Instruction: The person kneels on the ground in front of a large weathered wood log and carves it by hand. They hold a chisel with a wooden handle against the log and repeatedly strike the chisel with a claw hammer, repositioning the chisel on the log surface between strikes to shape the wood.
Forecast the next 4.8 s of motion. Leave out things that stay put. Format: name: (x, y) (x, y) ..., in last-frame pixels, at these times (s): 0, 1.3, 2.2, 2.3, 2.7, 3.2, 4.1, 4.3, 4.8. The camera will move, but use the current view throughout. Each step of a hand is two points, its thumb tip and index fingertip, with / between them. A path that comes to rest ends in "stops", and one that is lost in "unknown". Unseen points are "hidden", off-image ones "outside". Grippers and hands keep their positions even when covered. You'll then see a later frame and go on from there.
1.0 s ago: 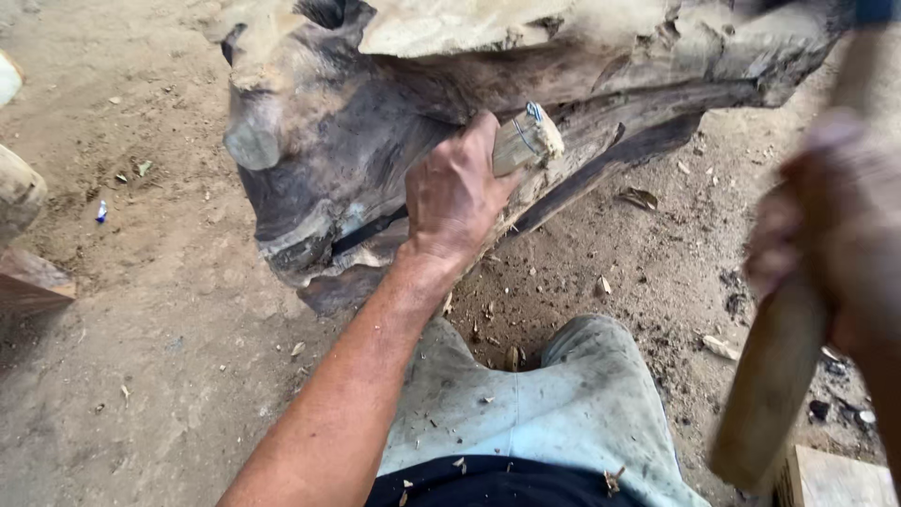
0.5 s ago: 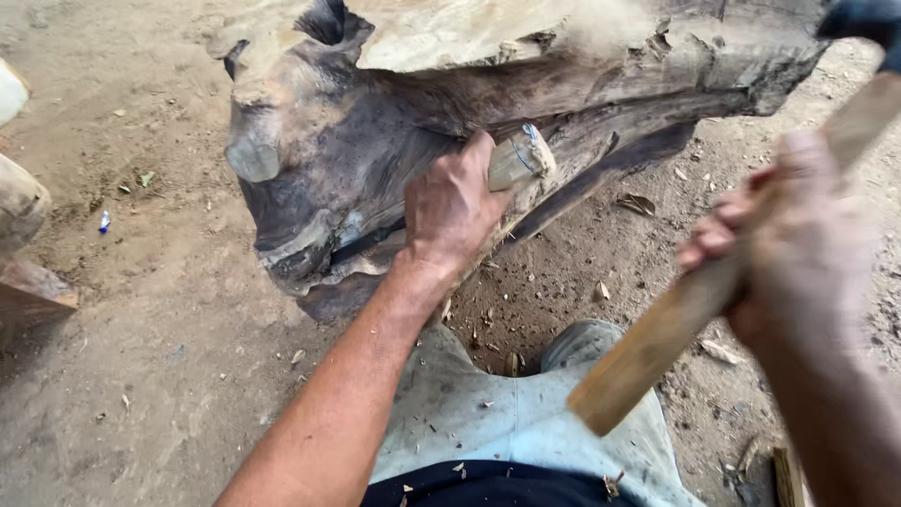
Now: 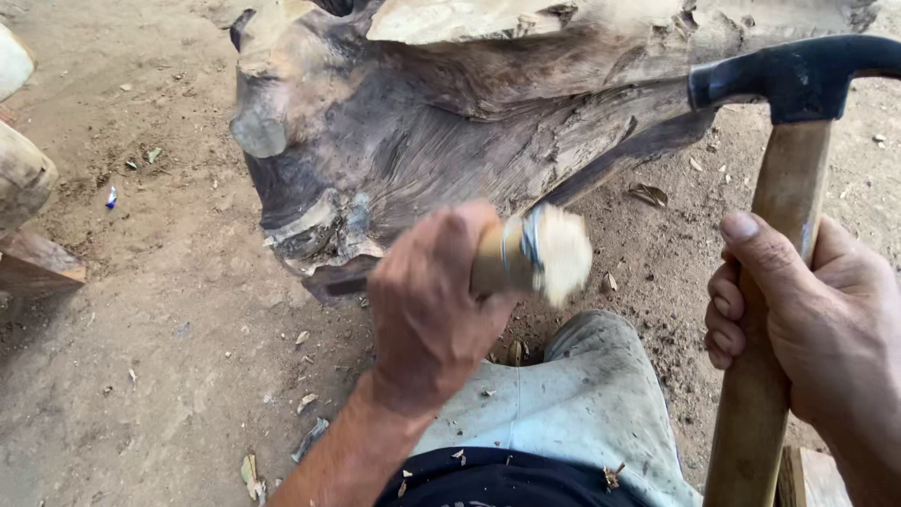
wooden-handled chisel: (486, 259) (431, 154) (380, 119) (381, 121) (373, 122) (369, 127) (419, 133) (404, 120) (404, 139)
claw hammer with wooden handle: (781, 232) (752, 188) (858, 168) (857, 168) (851, 162) (842, 202) (840, 173) (856, 190) (860, 243)
left hand: (525, 246)/(486, 232) (454, 163)/(416, 126) (420, 110)/(349, 77) (420, 111)/(353, 81) (410, 110)/(344, 80) (405, 118)/(333, 85) (453, 127)/(406, 91) (440, 112)/(382, 67) (429, 131)/(377, 91)
right hand: (743, 232)/(749, 261) (716, 189)/(708, 223) (819, 61)/(781, 144) (816, 56)/(826, 137) (805, 35)/(825, 106) (867, 56)/(873, 125) (847, 23)/(851, 89) (865, 6)/(846, 85) outside/(855, 102)

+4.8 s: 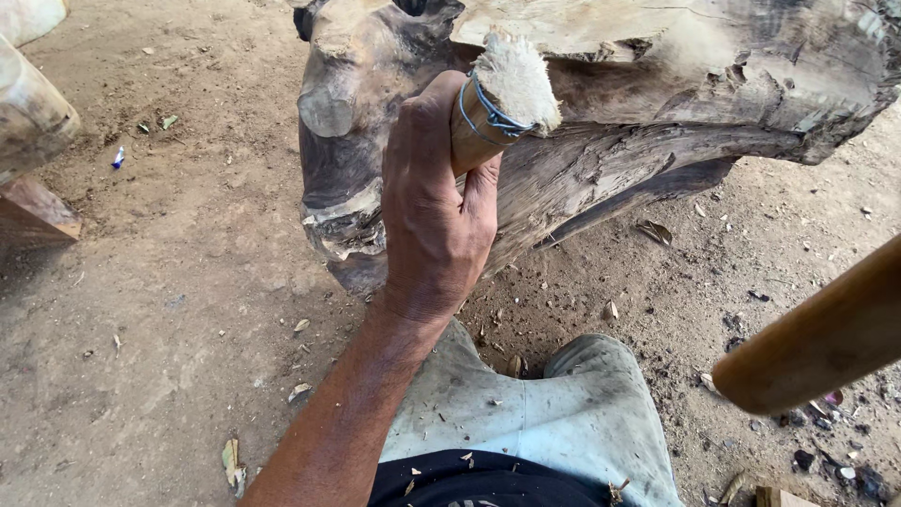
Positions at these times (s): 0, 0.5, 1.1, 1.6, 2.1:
wooden-handled chisel: (473, 138) (442, 93) (525, 209) (508, 160) (432, 280)
claw hammer with wooden handle: (873, 299) (876, 302) (840, 201) (842, 222) (790, 250)
left hand: (494, 135)/(461, 88) (473, 92)/(419, 48) (555, 186)/(524, 170) (551, 163)/(517, 138) (459, 291)/(429, 255)
right hand: outside/(882, 169) outside/(800, 106) (788, 166)/(760, 214) (822, 184)/(770, 226) (766, 256)/(738, 286)

